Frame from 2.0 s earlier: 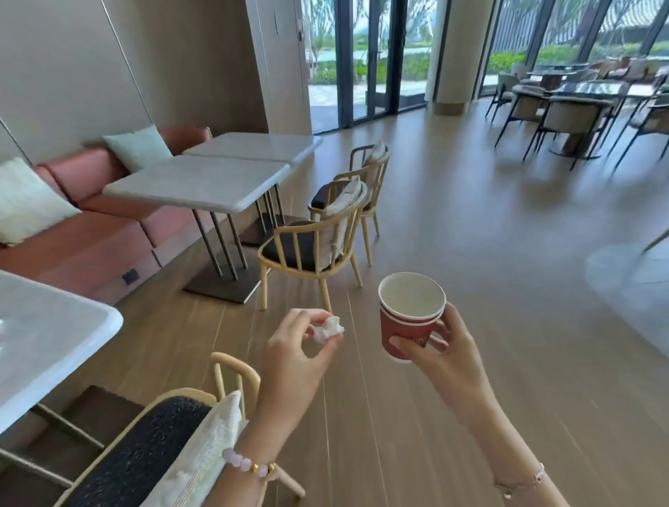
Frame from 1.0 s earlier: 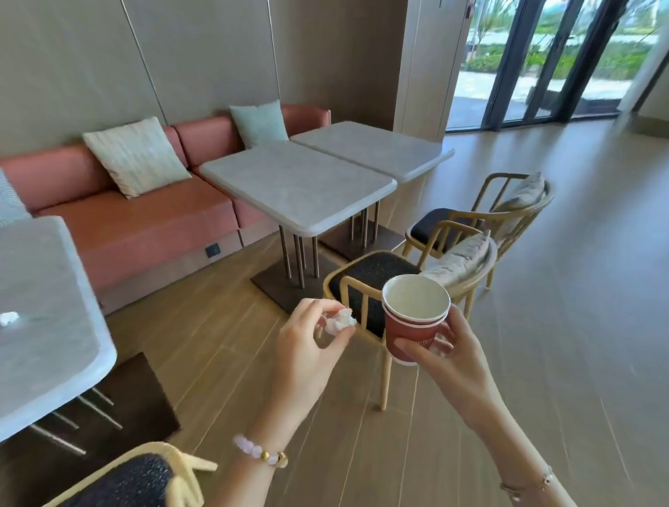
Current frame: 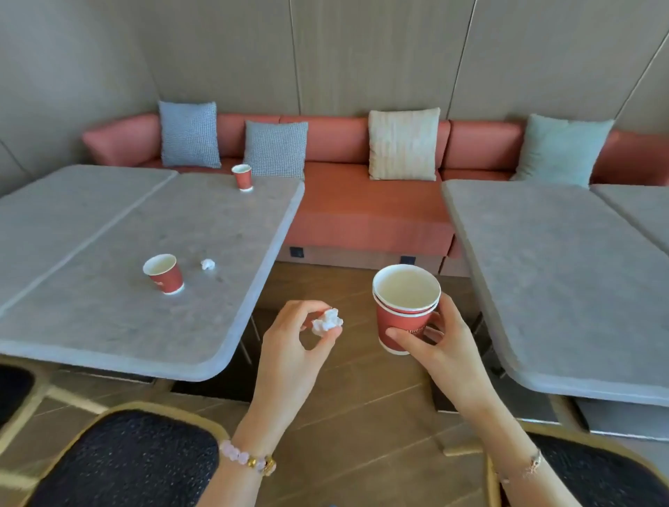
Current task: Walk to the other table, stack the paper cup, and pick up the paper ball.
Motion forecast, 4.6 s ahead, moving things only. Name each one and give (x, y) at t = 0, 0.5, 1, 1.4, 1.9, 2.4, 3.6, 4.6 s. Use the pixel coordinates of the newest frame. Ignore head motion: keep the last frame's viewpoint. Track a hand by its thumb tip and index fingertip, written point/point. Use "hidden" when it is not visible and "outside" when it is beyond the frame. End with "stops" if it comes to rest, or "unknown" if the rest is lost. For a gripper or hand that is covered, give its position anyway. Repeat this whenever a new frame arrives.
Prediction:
stack of red paper cups: (405, 309) (328, 207) (260, 170) (225, 160) (217, 164) (219, 163) (201, 177) (183, 195)
crumpled white paper ball: (327, 322) (277, 205) (228, 175) (207, 172) (210, 174) (222, 212) (230, 234) (230, 234)
left hand: (341, 329)/(334, 311) (286, 210)/(280, 201) (235, 180)/(230, 173) (213, 177)/(207, 171) (215, 175)/(208, 174) (226, 212)/(221, 210) (198, 204)/(184, 206) (181, 256)/(143, 270)
right hand: (386, 335)/(412, 289) (318, 222)/(331, 196) (256, 181)/(262, 163) (227, 169)/(222, 154) (223, 171)/(212, 162) (225, 166)/(214, 163) (210, 183)/(196, 176) (194, 203)/(176, 193)

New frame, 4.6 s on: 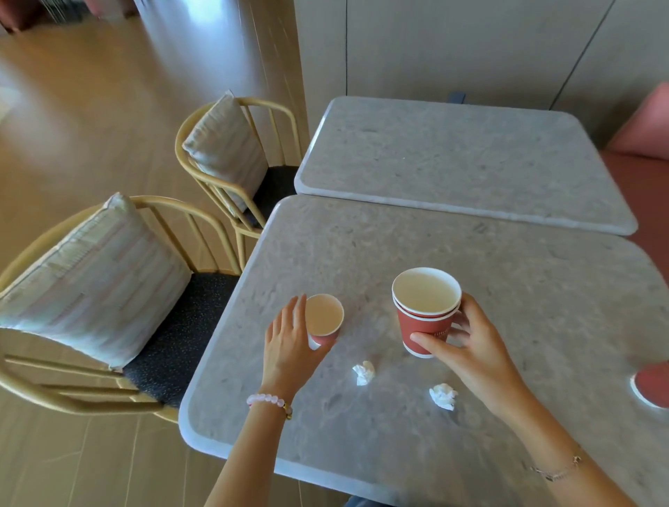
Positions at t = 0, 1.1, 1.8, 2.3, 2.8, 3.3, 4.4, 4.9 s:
stack of red paper cups: (425, 313) (466, 327) (516, 360) (546, 352) (619, 352) outside outside outside
red paper cup: (323, 320) (390, 264) (505, 296) (538, 324) (618, 326) outside outside outside
left hand: (340, 338)/(303, 299) (410, 288)/(370, 222) (537, 328)/(492, 249) (559, 346)/(511, 275) (543, 333)/(517, 298) (606, 393)/(589, 352) outside outside/(668, 363)
right hand: (411, 341)/(431, 298) (448, 349)/(476, 310) (493, 370)/(519, 323) (520, 365)/(559, 325) (586, 370)/(638, 334) outside outside outside

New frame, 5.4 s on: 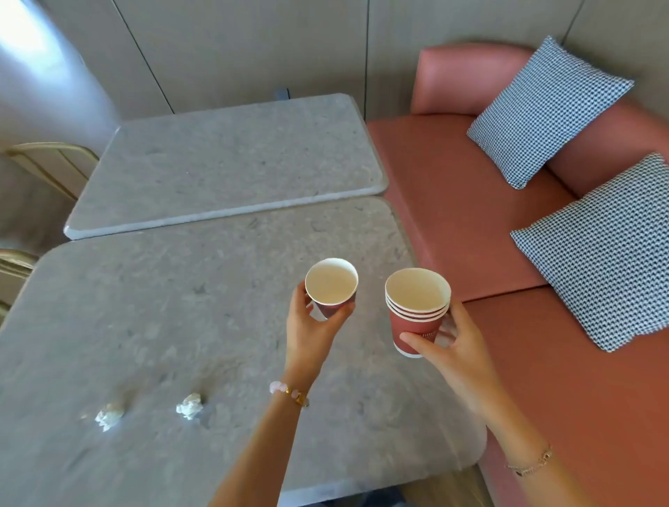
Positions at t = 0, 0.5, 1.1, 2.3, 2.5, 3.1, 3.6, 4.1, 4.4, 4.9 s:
stack of red paper cups: (416, 319) (269, 343) (117, 371) (127, 347) (142, 348) (154, 356) (172, 358) (183, 369) (189, 369) (198, 366)
red paper cup: (417, 298) (267, 320) (113, 350) (123, 325) (138, 326) (151, 336) (171, 339) (181, 350) (188, 349) (197, 346)
red paper cup: (331, 287) (152, 270) (72, 331) (118, 311) (133, 312) (148, 323) (168, 328) (179, 338) (186, 337) (194, 334)
crumpled white paper ball: (109, 417) (109, 417) (109, 417) (109, 417) (109, 417) (109, 417) (136, 416) (186, 432) (186, 433) (191, 431)
left hand: (353, 305)/(323, 276) (167, 286)/(141, 256) (78, 361)/(73, 313) (59, 384)/(47, 355) (90, 401)/(66, 373) (117, 429)/(107, 404) (138, 423)/(141, 403) (197, 438)/(186, 414) (200, 445)/(185, 393) (201, 429)/(204, 396)
right hand: (399, 341)/(420, 296) (251, 370)/(279, 315) (101, 390)/(119, 336) (101, 380)/(140, 318) (129, 376)/(144, 326) (139, 384)/(159, 336) (152, 385)/(180, 335) (161, 397)/(194, 342) (168, 395)/(200, 342) (176, 392)/(210, 336)

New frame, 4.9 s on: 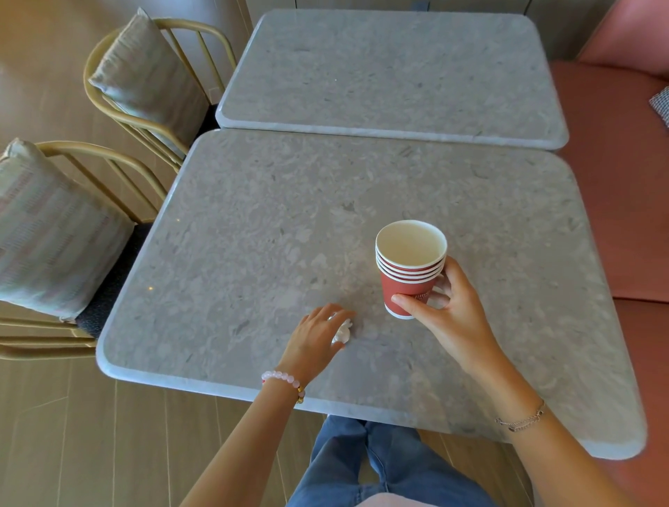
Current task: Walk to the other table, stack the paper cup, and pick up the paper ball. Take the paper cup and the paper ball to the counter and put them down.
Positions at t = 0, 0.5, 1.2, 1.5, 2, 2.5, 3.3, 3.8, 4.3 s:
stack of red paper cups: (409, 282) (418, 266) (366, 242) (248, 271) outside outside outside outside outside
crumpled white paper ball: (344, 325) (337, 280) (264, 248) (99, 325) outside outside outside outside outside
red paper cup: (411, 262) (420, 245) (363, 219) (236, 248) outside outside outside outside outside
red paper cup: (411, 250) (421, 232) (360, 203) (227, 233) outside outside outside outside outside
crumpled white paper ball: (340, 336) (333, 289) (260, 261) (102, 337) outside outside outside outside outside
left hand: (350, 337)/(353, 309) (352, 297)/(342, 264) (296, 259)/(267, 229) (152, 320)/(98, 299) outside outside outside outside outside
right hand: (395, 301)/(414, 256) (400, 284)/(423, 241) (357, 270)/(366, 214) (241, 302)/(242, 242) outside outside outside outside outside

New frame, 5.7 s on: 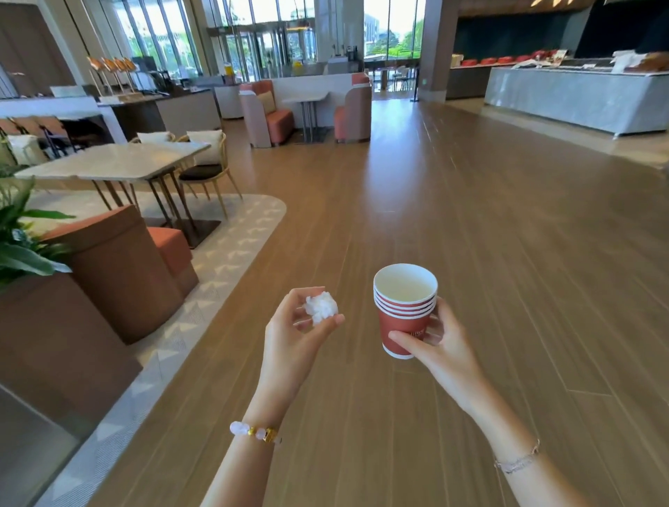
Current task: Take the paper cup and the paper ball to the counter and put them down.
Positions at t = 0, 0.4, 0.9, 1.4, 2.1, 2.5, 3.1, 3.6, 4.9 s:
stack of red paper cups: (405, 323) (368, 219) (358, 165) (341, 138) (334, 117) (332, 113) (314, 103) (305, 100) (280, 92)
crumpled white paper ball: (323, 303) (320, 213) (322, 160) (314, 129) (316, 111) (314, 108) (299, 100) (292, 98) (269, 89)
red paper cup: (406, 303) (368, 207) (358, 158) (341, 133) (334, 113) (332, 109) (314, 100) (304, 98) (279, 90)
red paper cup: (406, 291) (368, 200) (358, 153) (342, 129) (334, 110) (332, 107) (314, 99) (304, 96) (279, 88)
crumpled white paper ball: (318, 312) (317, 217) (320, 162) (313, 131) (315, 112) (313, 110) (299, 101) (292, 99) (269, 90)
left hand: (343, 316)/(329, 292) (332, 220)/(323, 206) (330, 164)/(324, 155) (320, 132)/(315, 127) (321, 113)/(317, 108) (318, 111)/(315, 107) (302, 102)/(300, 98) (296, 100)/(293, 97) (272, 91)/(269, 88)
right hand: (392, 338)/(407, 297) (360, 225)/(369, 207) (352, 168)/(360, 158) (335, 142)/(342, 132) (331, 120)/(335, 112) (329, 115)/(332, 109) (312, 105)/(315, 100) (303, 102)/(305, 98) (278, 93)/(279, 90)

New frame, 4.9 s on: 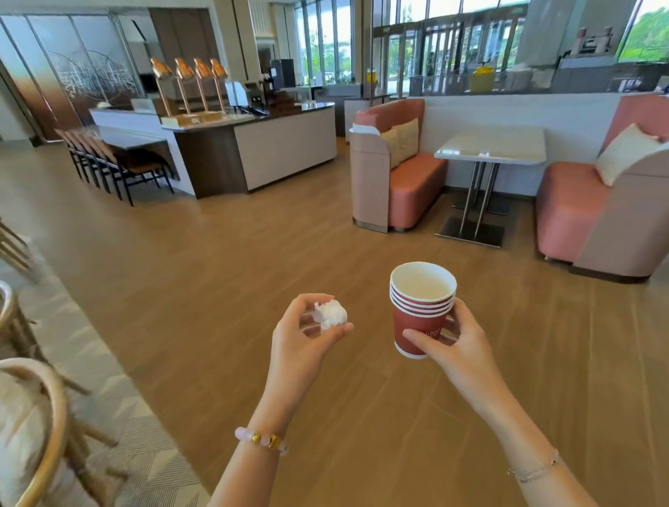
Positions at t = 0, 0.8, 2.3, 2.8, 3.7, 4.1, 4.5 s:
stack of red paper cups: (421, 322) (379, 180) (325, 127) (317, 120) (318, 111) (324, 109) (328, 105)
crumpled white paper ball: (332, 312) (343, 175) (306, 123) (302, 115) (306, 106) (312, 106) (317, 102)
red paper cup: (422, 302) (380, 172) (324, 123) (317, 116) (319, 108) (324, 107) (329, 103)
red paper cup: (423, 290) (379, 167) (324, 120) (317, 114) (319, 106) (325, 105) (329, 101)
crumpled white paper ball: (327, 319) (342, 178) (306, 124) (302, 117) (305, 107) (311, 106) (317, 102)
left hand: (352, 326)/(336, 302) (352, 181)/(345, 171) (311, 125)/(307, 120) (306, 117)/(303, 113) (308, 108)/(306, 104) (314, 107)/(312, 104) (319, 103)/(318, 101)
right hand: (404, 335)/(423, 298) (373, 184)/(380, 171) (322, 129)/(325, 123) (315, 121)/(318, 116) (315, 112)/(319, 108) (322, 110)/(325, 106) (325, 106)/(330, 103)

